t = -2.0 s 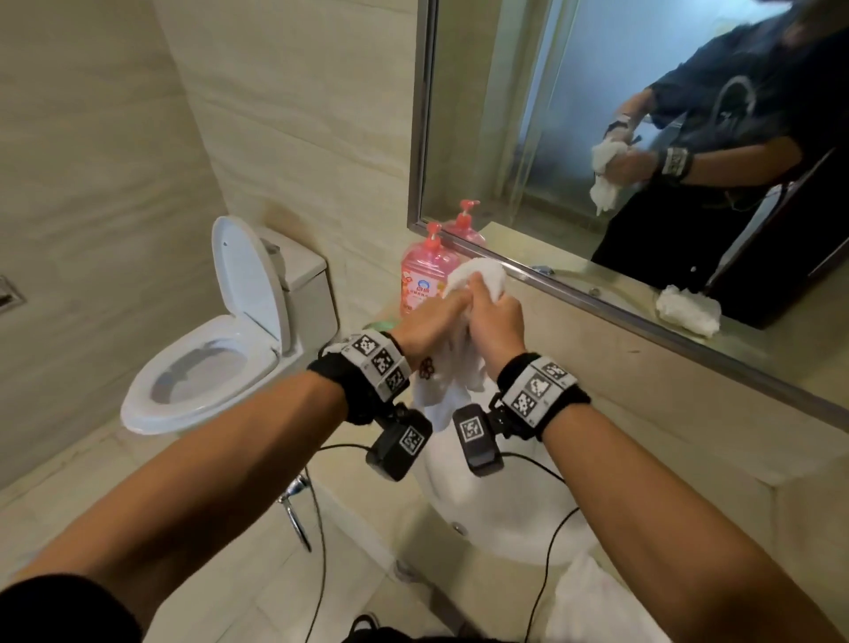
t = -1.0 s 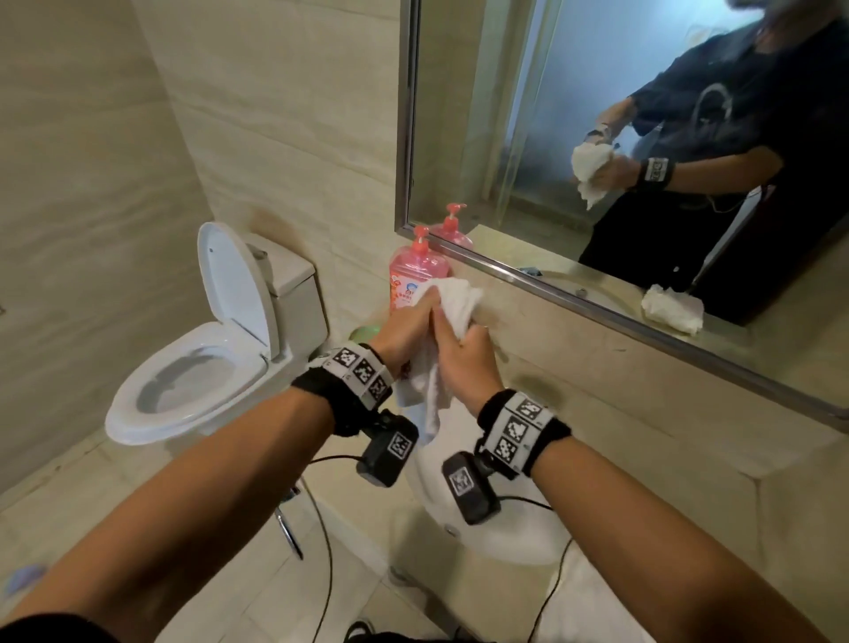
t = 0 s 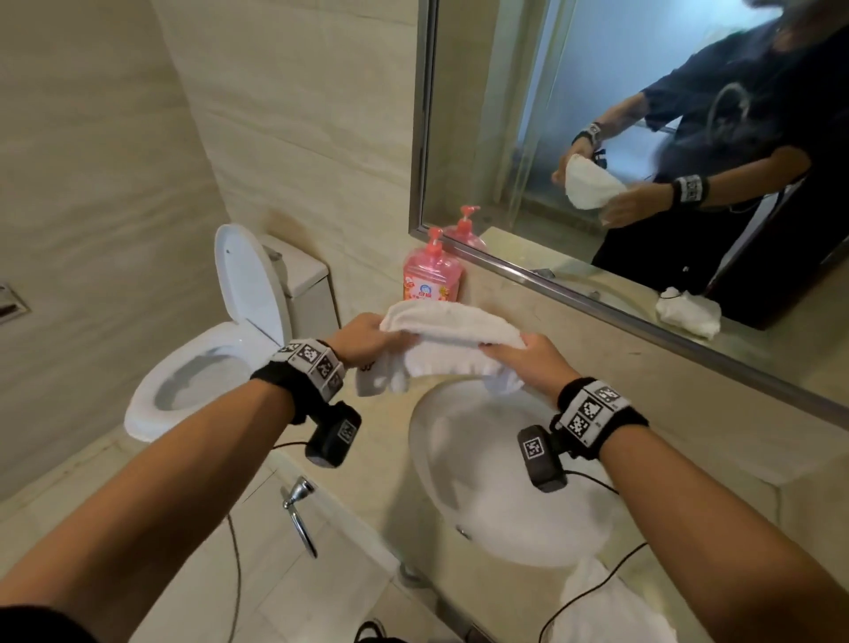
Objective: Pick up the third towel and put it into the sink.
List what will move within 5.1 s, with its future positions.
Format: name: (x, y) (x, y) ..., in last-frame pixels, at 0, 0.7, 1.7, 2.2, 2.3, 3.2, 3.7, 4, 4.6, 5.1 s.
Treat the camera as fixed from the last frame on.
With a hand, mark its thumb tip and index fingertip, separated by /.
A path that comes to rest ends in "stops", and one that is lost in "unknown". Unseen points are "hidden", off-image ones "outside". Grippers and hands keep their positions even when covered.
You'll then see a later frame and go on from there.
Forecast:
white towel: (447, 342) (450, 333) (445, 358) (448, 363) (451, 369) (460, 344) (439, 364) (453, 333) (461, 339) (449, 352)
left hand: (422, 336)/(408, 342) (470, 366)/(433, 359) (438, 295)/(428, 323) (463, 285)/(471, 316) (479, 310)/(478, 331) (464, 281)/(470, 319) (411, 351)/(411, 338) (441, 285)/(429, 323) (477, 332)/(471, 335) (417, 320)/(413, 333)
right hand: (483, 345)/(487, 346) (457, 314)/(461, 339) (500, 302)/(497, 314) (468, 272)/(456, 309) (476, 272)/(465, 311) (473, 277)/(462, 304) (475, 367)/(475, 344) (485, 308)/(481, 316) (473, 291)/(466, 312) (485, 353)/(490, 355)

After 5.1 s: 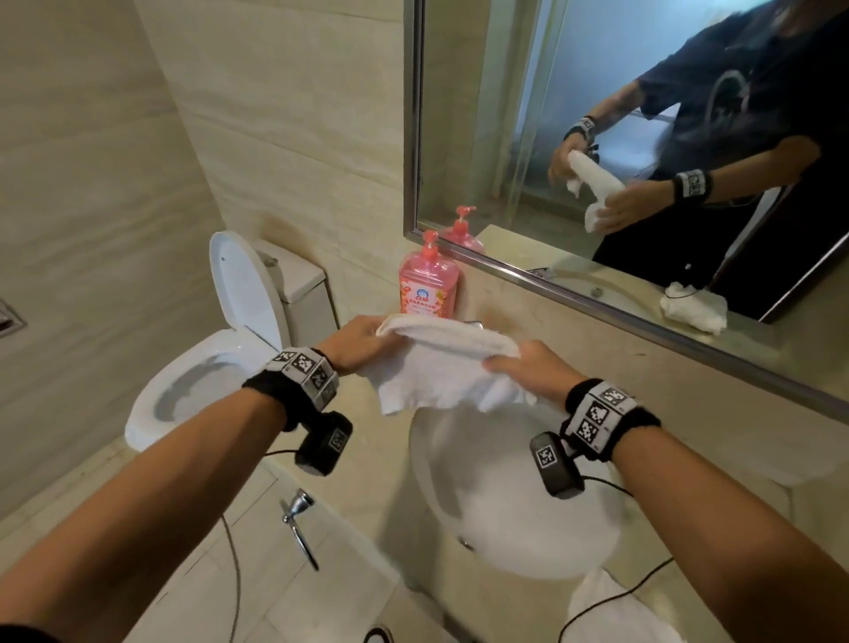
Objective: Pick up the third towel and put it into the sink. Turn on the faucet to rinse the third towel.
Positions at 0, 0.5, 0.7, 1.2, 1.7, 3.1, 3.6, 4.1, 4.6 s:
white towel: (444, 363) (444, 330) (442, 355) (477, 417) (485, 392) (477, 406) stops
chrome faucet handle: hidden hidden (476, 328) (476, 328) (481, 335) (476, 346) stops
left hand: (410, 331)/(407, 345) (440, 308)/(446, 339) (452, 341)/(447, 377) (462, 380)/(451, 394) (477, 384)/(474, 392) (475, 383)/(479, 380) (474, 381)/(475, 380) (483, 379)/(480, 377) (477, 380)/(486, 378)
right hand: (483, 363)/(488, 365) (446, 311)/(445, 327) (450, 349)/(444, 351) (510, 408)/(509, 411) (499, 359)/(490, 348) (481, 381)/(481, 391) (478, 385)/(481, 398) (483, 390)/(474, 384) (479, 391)/(476, 392)

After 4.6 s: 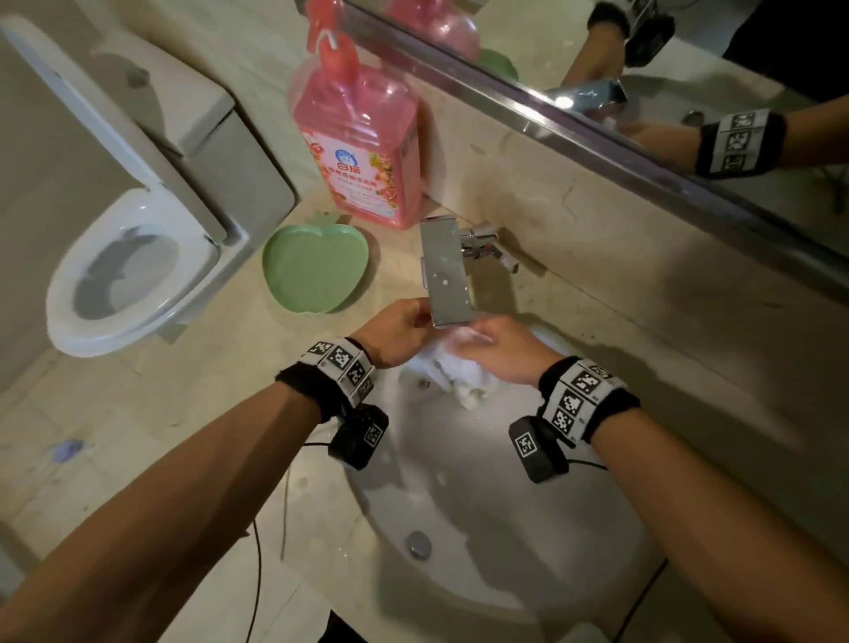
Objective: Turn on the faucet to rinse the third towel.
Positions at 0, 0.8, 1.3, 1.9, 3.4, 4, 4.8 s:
white towel: (454, 366) (462, 356) (467, 370) (461, 364) (455, 364) (468, 359) (428, 358)
left hand: (447, 325)/(463, 321) (432, 336)/(463, 311) (448, 323)/(460, 319) (437, 315)/(448, 303) (446, 323)/(452, 307) (462, 323)/(473, 304) (431, 327)/(428, 308)
right hand: (448, 344)/(446, 341) (467, 312)/(459, 316) (444, 343)/(442, 331) (457, 357)/(463, 332) (444, 324)/(440, 314) (459, 327)/(464, 327) (424, 341)/(423, 339)

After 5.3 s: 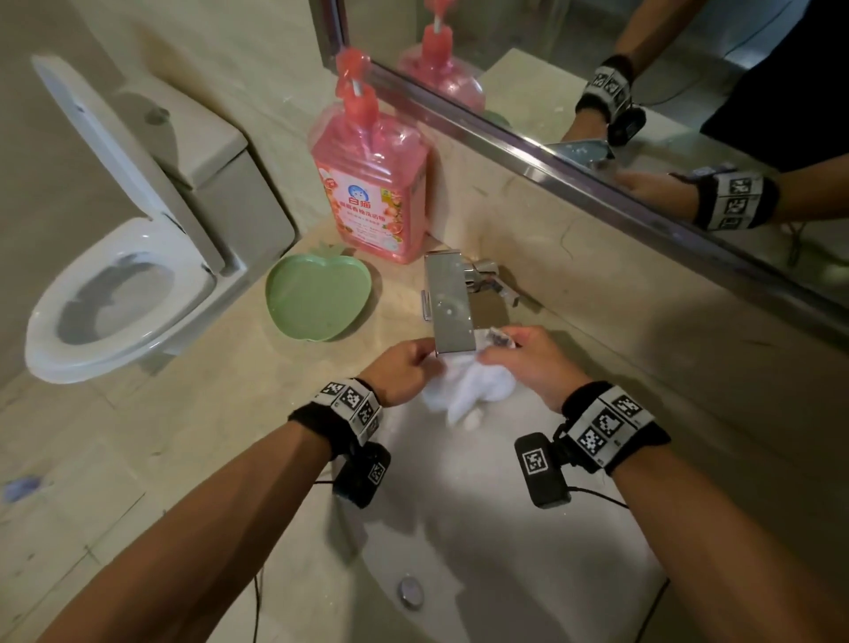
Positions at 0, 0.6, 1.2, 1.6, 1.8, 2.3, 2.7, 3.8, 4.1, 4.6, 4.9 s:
white towel: (468, 382) (472, 380) (456, 376) (475, 371) (443, 377) (421, 384) (466, 379) (456, 389) (458, 390) (447, 397) (459, 407)
left hand: (439, 364)/(457, 353) (442, 382)/(459, 344) (412, 354)/(414, 364) (426, 336)/(429, 354) (398, 334)/(395, 355) (398, 345)/(397, 366) (442, 349)/(444, 337) (428, 386)/(438, 357) (422, 369)/(410, 361) (404, 366)/(375, 396) (414, 409)/(421, 409)
right hand: (473, 355)/(477, 353) (475, 341)/(467, 348) (504, 316)/(502, 327) (506, 325)/(500, 328) (492, 354)/(485, 353) (435, 365)/(435, 353) (487, 338)/(479, 326) (490, 369)/(464, 365) (498, 356)/(475, 350) (491, 370)/(462, 363) (494, 375)/(464, 377)

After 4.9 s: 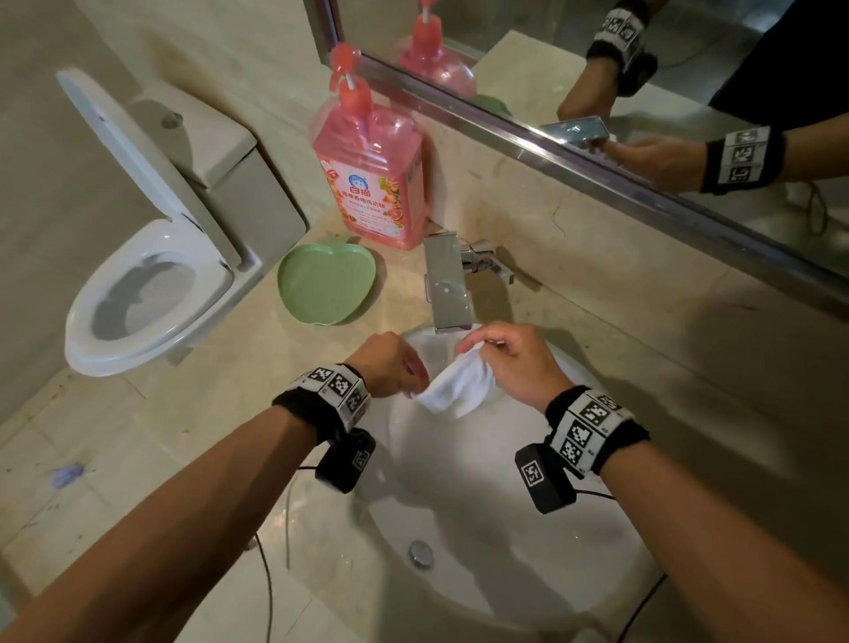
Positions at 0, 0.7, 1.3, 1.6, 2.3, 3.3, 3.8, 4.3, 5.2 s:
white towel: (459, 381) (453, 377) (441, 367) (437, 362) (479, 363) (404, 358) (459, 366) (454, 369) (465, 358)
left hand: (418, 384)/(424, 384) (410, 380)/(417, 375) (397, 330)/(403, 337) (396, 336)/(392, 333) (442, 333)/(449, 343) (392, 309)/(387, 327) (433, 357)/(431, 352) (446, 335)/(430, 333) (435, 352)/(432, 341)
right hand: (491, 349)/(462, 351) (484, 349)/(460, 352) (493, 351)/(474, 350) (492, 343)/(480, 342) (518, 326)/(503, 324) (439, 374)/(432, 362) (479, 318)/(493, 357) (485, 366)/(480, 357) (502, 334)/(488, 318)

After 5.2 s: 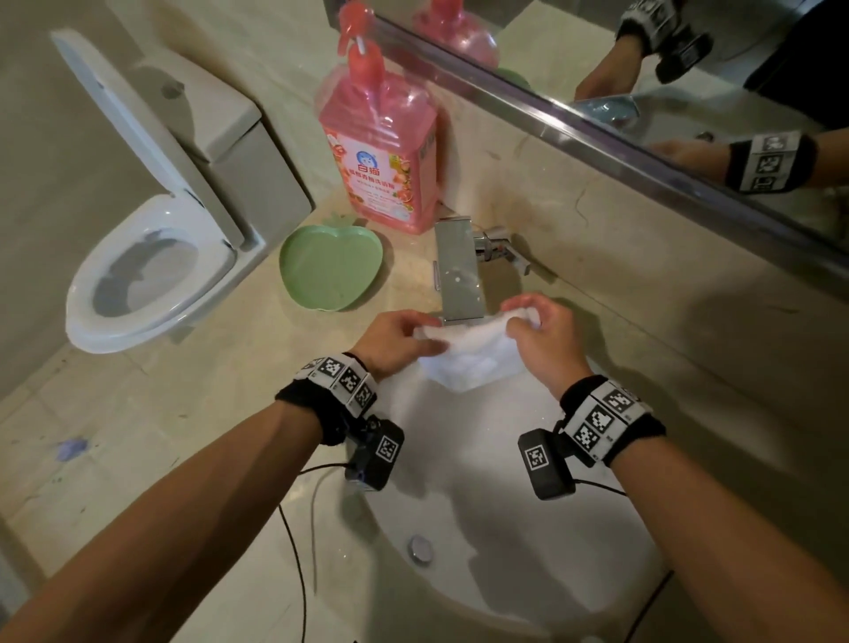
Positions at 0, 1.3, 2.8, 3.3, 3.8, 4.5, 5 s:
white towel: (474, 351) (428, 359) (473, 351) (463, 346) (469, 346) (447, 345) (468, 352)
left hand: (442, 344)/(440, 332) (392, 338)/(377, 334) (445, 352)/(456, 323) (453, 337)/(444, 324) (469, 335)/(472, 322) (442, 364)/(431, 337) (470, 351)/(475, 318)
right hand: (514, 328)/(500, 311) (456, 337)/(458, 348) (489, 374)/(492, 346) (446, 368)/(458, 345) (473, 353)/(478, 349) (441, 364)/(443, 326) (480, 360)/(476, 330)

